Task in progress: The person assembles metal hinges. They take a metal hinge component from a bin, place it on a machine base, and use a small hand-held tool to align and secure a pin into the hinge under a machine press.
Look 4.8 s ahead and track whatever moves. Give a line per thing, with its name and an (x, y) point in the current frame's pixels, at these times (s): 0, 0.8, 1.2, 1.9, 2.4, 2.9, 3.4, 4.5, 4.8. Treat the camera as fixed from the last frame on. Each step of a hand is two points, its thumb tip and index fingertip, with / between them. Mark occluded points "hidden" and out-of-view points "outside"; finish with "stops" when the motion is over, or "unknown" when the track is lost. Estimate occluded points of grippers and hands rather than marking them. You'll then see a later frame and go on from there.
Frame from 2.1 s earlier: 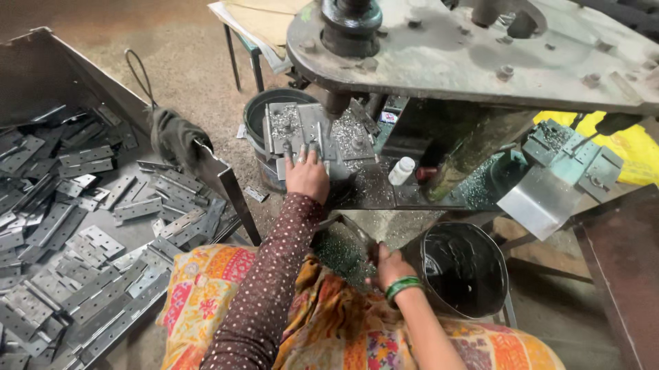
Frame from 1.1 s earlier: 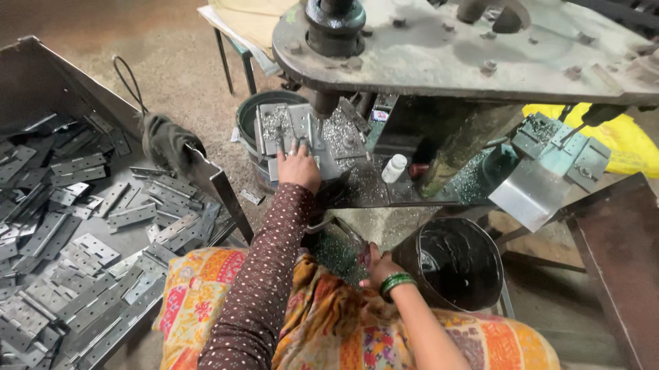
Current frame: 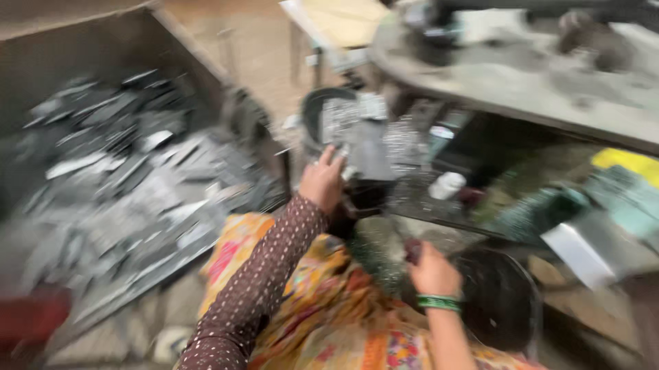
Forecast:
metal lever with maroon grip: (404, 236) (421, 226) (423, 227) (403, 228) (406, 228) (401, 231) (401, 231) (400, 230) (395, 239)
steel hinge: (340, 157) (118, 231) (120, 237) hidden hidden hidden hidden hidden hidden
steel hinge: hidden hidden hidden (198, 199) (384, 159) (374, 150) (375, 142) (372, 126) (373, 119)
left hand: (340, 182)/(342, 154) (111, 242)/(110, 234) (117, 256)/(118, 218) (178, 204)/(186, 197) (381, 182)/(385, 175) (376, 167)/(373, 159) (380, 162)/(373, 164) (373, 152)/(370, 152) (371, 142)/(372, 144)
right hand: (411, 262)/(425, 245) (432, 257)/(448, 241) (434, 260)/(451, 244) (412, 260)/(427, 242) (413, 261)/(428, 246) (407, 269)/(424, 244) (407, 273)/(425, 252) (404, 274)/(425, 245) (394, 288)/(417, 252)

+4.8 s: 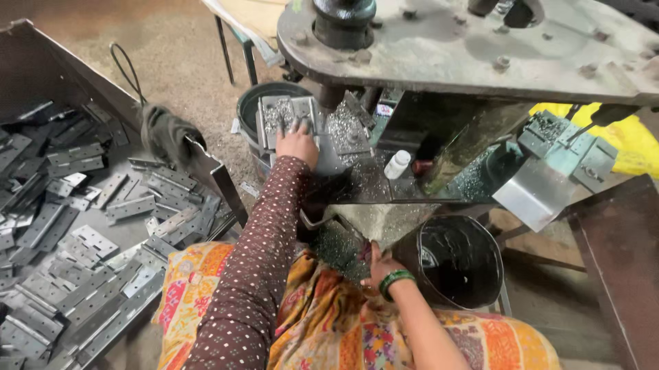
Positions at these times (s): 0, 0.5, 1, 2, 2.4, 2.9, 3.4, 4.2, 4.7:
metal lever with maroon grip: (355, 233) (364, 217) (362, 222) (355, 233) (354, 239) (355, 239) (354, 237) (357, 233) (368, 230)
steel hinge: (305, 117) (340, 174) (320, 155) (309, 144) (310, 147) (310, 136) (308, 127) (306, 122) (275, 166)
left hand: (309, 142)/(310, 143) (324, 190)/(327, 179) (318, 173)/(319, 157) (317, 168)/(313, 159) (317, 164)/(314, 161) (319, 157)/(315, 154) (318, 151)/(314, 155) (316, 160)/(317, 156) (270, 179)/(267, 163)
right hand: (364, 282)/(379, 241) (376, 246)/(388, 229) (371, 248)/(386, 230) (362, 279)/(378, 240) (360, 285)/(378, 246) (361, 286)/(377, 240) (360, 285)/(378, 244) (364, 285)/(379, 239) (378, 255)/(387, 237)

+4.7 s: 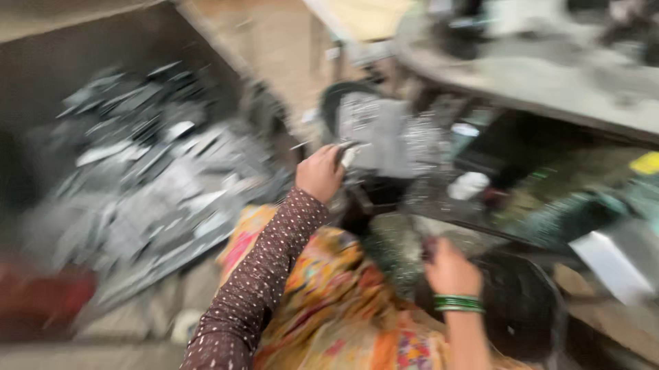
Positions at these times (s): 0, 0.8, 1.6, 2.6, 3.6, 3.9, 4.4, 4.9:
metal lever with maroon grip: (422, 234) (428, 225) (419, 225) (418, 225) (410, 236) (409, 235) (418, 230) (415, 227)
steel hinge: (348, 150) (129, 242) hidden hidden hidden hidden hidden hidden
steel hinge: hidden hidden (367, 138) (392, 143) (386, 140) stops
left hand: (340, 162)/(340, 146) (150, 244)/(141, 244) (360, 168)/(372, 146) (398, 162)/(390, 158) (388, 164)/(382, 161) (389, 163)/(385, 157) (396, 154)/(386, 159) (389, 161)/(385, 160)
right hand: (427, 262)/(441, 247) (439, 257)/(458, 240) (426, 255)/(442, 244) (425, 261)/(441, 247) (408, 282)/(433, 253) (411, 279)/(433, 251) (415, 274)/(440, 252) (416, 268)/(439, 244)

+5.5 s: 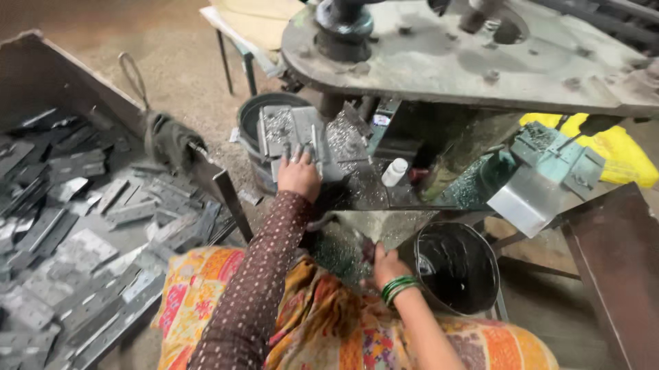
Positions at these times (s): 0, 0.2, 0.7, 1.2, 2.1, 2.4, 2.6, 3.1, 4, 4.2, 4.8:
steel hinge: (308, 140) (311, 145) (307, 141) (308, 134) (341, 179) (329, 142) (304, 152) (333, 170) (312, 148) (311, 146) (308, 139)
left hand: (314, 168)/(313, 166) (317, 168)/(313, 167) (317, 167)/(310, 176) (314, 162)/(313, 163) (338, 201)/(330, 176) (329, 152)/(323, 152) (327, 177)/(325, 158) (329, 190)/(321, 169) (316, 161)/(313, 150) (318, 165)/(317, 166) (320, 162)/(314, 157)
right hand: (365, 276)/(380, 234) (370, 272)/(384, 238) (370, 271)/(384, 235) (365, 281)/(384, 237) (378, 252)/(391, 237) (379, 247)/(389, 239) (376, 251)/(388, 239) (379, 253)/(389, 236) (363, 278)/(383, 252) (370, 275)/(386, 249) (366, 279)/(381, 244)

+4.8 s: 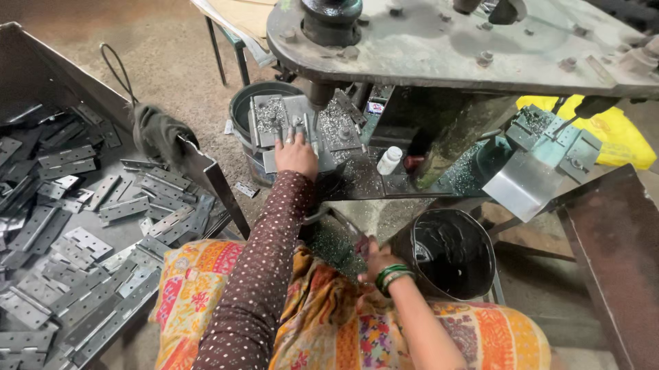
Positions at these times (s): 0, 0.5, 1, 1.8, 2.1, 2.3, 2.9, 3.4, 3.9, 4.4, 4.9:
metal lever with maroon grip: (351, 228) (355, 222) (353, 216) (354, 203) (358, 202) (356, 203) (355, 211) (353, 212) (350, 224) (353, 219) (353, 214)
steel hinge: (301, 127) (302, 120) (300, 116) (300, 114) (300, 114) (300, 114) (300, 114) (300, 114) (300, 103) (297, 100) (297, 95)
steel hinge: hidden hidden hidden hidden (100, 305) (81, 274) (299, 154) (313, 164) (305, 136) (302, 132) (303, 125)
left hand: (313, 151)/(307, 146) (308, 148)/(306, 155) (305, 147)/(304, 151) (104, 293)/(82, 283) (97, 320)/(91, 313) (80, 286)/(72, 282) (278, 162)/(280, 147) (335, 189)/(310, 164) (319, 153)/(307, 149) (311, 150)/(306, 148) (310, 148)/(309, 148)
right hand: (363, 266)/(376, 232) (362, 269)/(378, 233) (364, 265)/(379, 227) (371, 230)/(386, 212) (376, 230)/(388, 209) (372, 231)/(387, 212) (367, 237)/(379, 219) (369, 239)/(380, 221) (358, 266)/(378, 242) (366, 256)/(381, 233) (367, 256)/(381, 230)

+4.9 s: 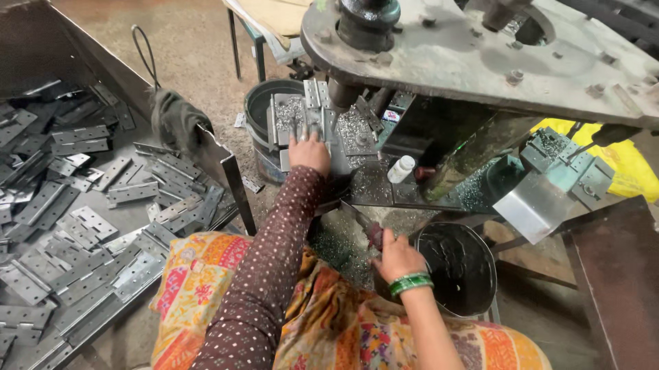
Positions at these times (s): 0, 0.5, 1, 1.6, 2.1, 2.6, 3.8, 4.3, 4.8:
metal lever with maroon grip: (362, 219) (360, 220) (361, 227) (362, 224) (365, 225) (363, 218) (357, 235) (356, 237) (361, 232)
steel hinge: (319, 125) (314, 125) (312, 120) (312, 124) (336, 158) (323, 153) (318, 140) (316, 131) (315, 124)
left hand: (324, 150)/(323, 149) (325, 149)/(319, 151) (321, 149)/(316, 149) (321, 159)/(319, 156) (332, 166)/(332, 167) (323, 172)/(309, 158) (323, 162)/(316, 158) (326, 154)/(321, 154) (321, 151)/(318, 153)
right hand: (374, 262)/(390, 237) (369, 265)/(386, 234) (364, 278)/(384, 240) (374, 264)/(387, 247) (381, 249)/(390, 235) (375, 252)/(390, 235) (360, 282)/(379, 240) (361, 284)/(381, 247) (368, 271)/(384, 242)

